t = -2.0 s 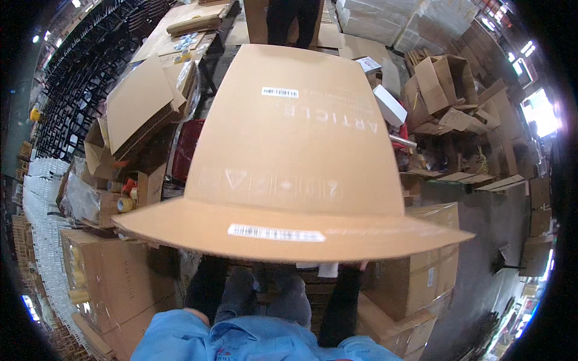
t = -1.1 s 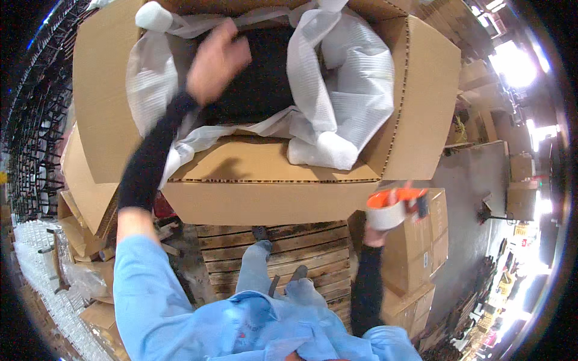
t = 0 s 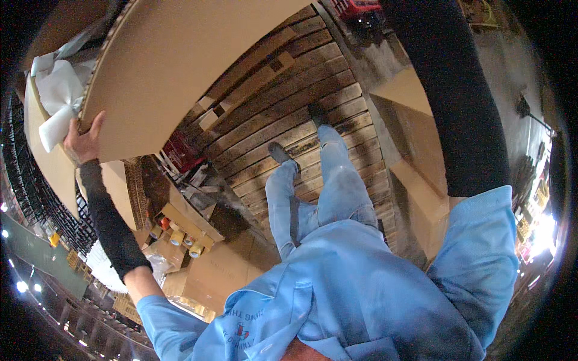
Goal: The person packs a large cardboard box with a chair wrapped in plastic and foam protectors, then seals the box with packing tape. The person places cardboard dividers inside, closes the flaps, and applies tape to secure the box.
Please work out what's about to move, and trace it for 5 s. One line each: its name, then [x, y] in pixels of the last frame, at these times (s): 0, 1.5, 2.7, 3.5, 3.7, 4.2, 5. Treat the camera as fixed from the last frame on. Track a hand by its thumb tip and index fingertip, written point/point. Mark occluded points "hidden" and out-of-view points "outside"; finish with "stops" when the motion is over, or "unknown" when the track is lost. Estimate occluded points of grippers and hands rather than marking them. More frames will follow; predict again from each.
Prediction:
large cardboard chair box: [154, 77] [202, 97] [197, 91] stops
foam-wrapped black chair: [59, 99] [59, 99] [59, 99] [59, 99] [59, 99] [148, 94] [138, 111]
orange tape dispenser: hidden [306, 130] [199, 200] [171, 275] [165, 299] hidden hidden
left hand: [100, 115]/[84, 117] [158, 194]/[137, 198] [273, 239]/[273, 241] [160, 271]/[150, 268] [116, 280]/[103, 277] [110, 200]/[107, 199] [140, 210]/[139, 212]
right hand: outside [332, 46]/[301, 38] [200, 199]/[202, 197] [209, 292]/[202, 271] [169, 286]/[146, 248] [194, 75]/[207, 64] [210, 152]/[216, 144]

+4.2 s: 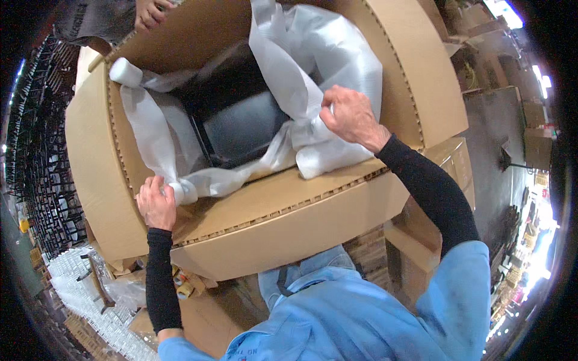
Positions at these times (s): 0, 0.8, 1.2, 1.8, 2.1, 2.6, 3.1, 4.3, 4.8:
foam-wrapped black chair: [253, 108] [244, 120] [246, 118] [241, 121] [240, 110] [241, 122] [240, 122] hidden hidden
notched cardboard brace: hidden hidden hidden hidden hidden hidden hidden [281, 161] [297, 189]
notched cardboard brace: hidden hidden hidden hidden hidden hidden hidden [282, 145] [295, 176]
left hand: [168, 182]/[161, 181] [187, 209]/[183, 210] [154, 178]/[144, 174] [137, 94]/[125, 91] [148, 81]/[137, 81] [145, 91]/[138, 87] [136, 78]/[126, 71] [272, 159]/[269, 144] [295, 181]/[293, 168]
right hand: [325, 107]/[329, 105] [306, 162]/[308, 159] [308, 73]/[317, 46] [335, 75]/[329, 49] [334, 61]/[334, 38] outside [241, 5]/outside [308, 192]/[308, 190] [316, 187]/[314, 183]

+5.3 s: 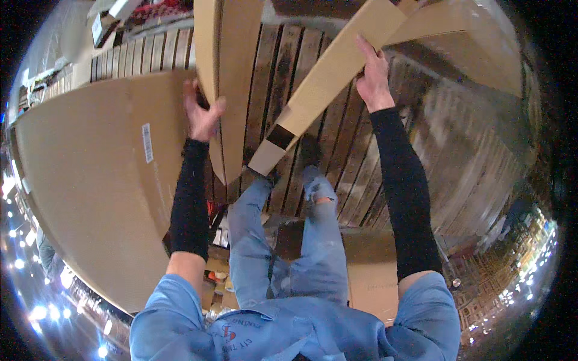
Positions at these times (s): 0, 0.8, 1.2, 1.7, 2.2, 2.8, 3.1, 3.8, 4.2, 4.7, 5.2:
notched cardboard brace: [327, 81] hidden hidden hidden [30, 182] [108, 252] [109, 277] [97, 269] [88, 253] [92, 277] [107, 282]
notched cardboard brace: [228, 77] hidden hidden [136, 310] [161, 282] [196, 332] [173, 290] [120, 301] [39, 210] [75, 216] [75, 216]

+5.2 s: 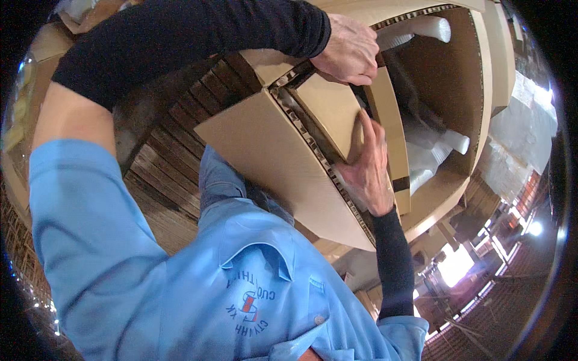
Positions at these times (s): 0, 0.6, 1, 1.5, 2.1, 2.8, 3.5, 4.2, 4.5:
notched cardboard brace: [339, 122] [343, 130] [351, 155] [335, 158] [346, 175] stops
notched cardboard brace: [388, 126] [388, 126] [388, 126] [388, 126] [388, 126] [430, 135] [485, 197] [454, 114] [470, 99]
left hand: [359, 83]/[349, 69] [333, 78]/[342, 70] [304, 137]/[337, 101] [291, 119]/[311, 94] [311, 127]/[314, 103] [424, 149]/[410, 131] [461, 179]/[465, 150] [441, 142]/[453, 132] [424, 72]/[427, 64]
right hand: [339, 154]/[353, 108] [324, 123]/[322, 84] [337, 146]/[330, 95] [326, 123]/[333, 88] [373, 203]/[381, 197] [420, 223]/[435, 205] [450, 213]/[461, 194] [453, 147]/[473, 132] [458, 145]/[476, 129]

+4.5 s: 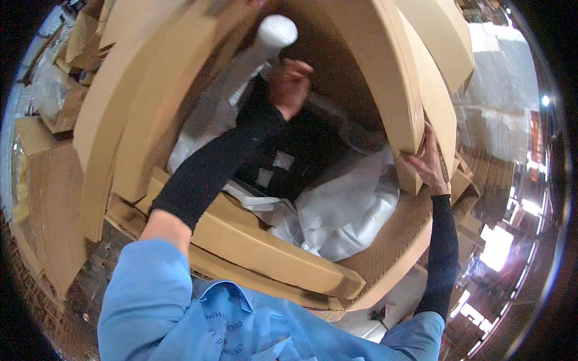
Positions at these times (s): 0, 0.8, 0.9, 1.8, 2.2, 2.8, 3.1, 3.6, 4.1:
notched cardboard brace: [384, 77] [341, 69] [331, 64] [331, 48] [313, 51] [318, 63] [316, 73] [325, 60] [381, 96]
left hand: [310, 85]/[311, 73] [249, 20]/[257, 13] [277, 52]/[265, 30] [318, 43]/[322, 33] [318, 40]/[321, 30] [313, 49]/[317, 38] [300, 55]/[302, 44] [315, 7]/[312, 1] [330, 29]/[327, 24]
right hand: [399, 149]/[419, 109] [353, 85]/[360, 35] [340, 75]/[349, 25] [327, 30]/outside [318, 36]/[327, 0] [304, 48]/[305, 0] [291, 42]/[288, 9] [347, 93]/[348, 48] [352, 93]/[368, 59]

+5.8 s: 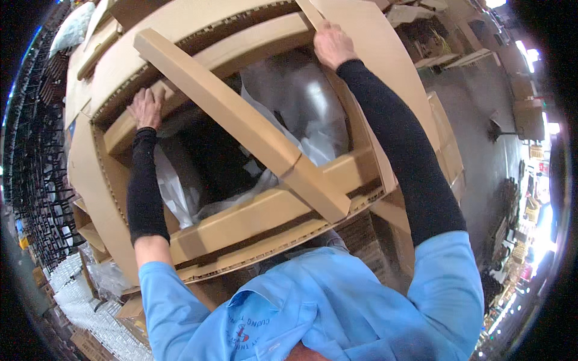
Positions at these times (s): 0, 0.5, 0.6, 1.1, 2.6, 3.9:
notched cardboard brace: [271, 209] [281, 210] [280, 209] [270, 216] [202, 242] [202, 242]
notched cardboard brace: [221, 59] [197, 79] stops
cardboard edge protector strip: [352, 99] [380, 150] [372, 150] [345, 98] stops
cardboard edge protector strip: [226, 104] [226, 104] [226, 104] [226, 104] [215, 152] [155, 197]
left hand: [159, 87]/[144, 85] [275, 225]/[260, 200] [277, 225]/[260, 202] [284, 220]/[265, 206] [146, 262]/[134, 256] [131, 170]/[126, 157]
right hand: [318, 37]/[328, 27] [350, 90]/[346, 60] [346, 88]/[343, 60] [311, 50]/[322, 21] [190, 213]/[197, 201] [160, 137]/[134, 115]

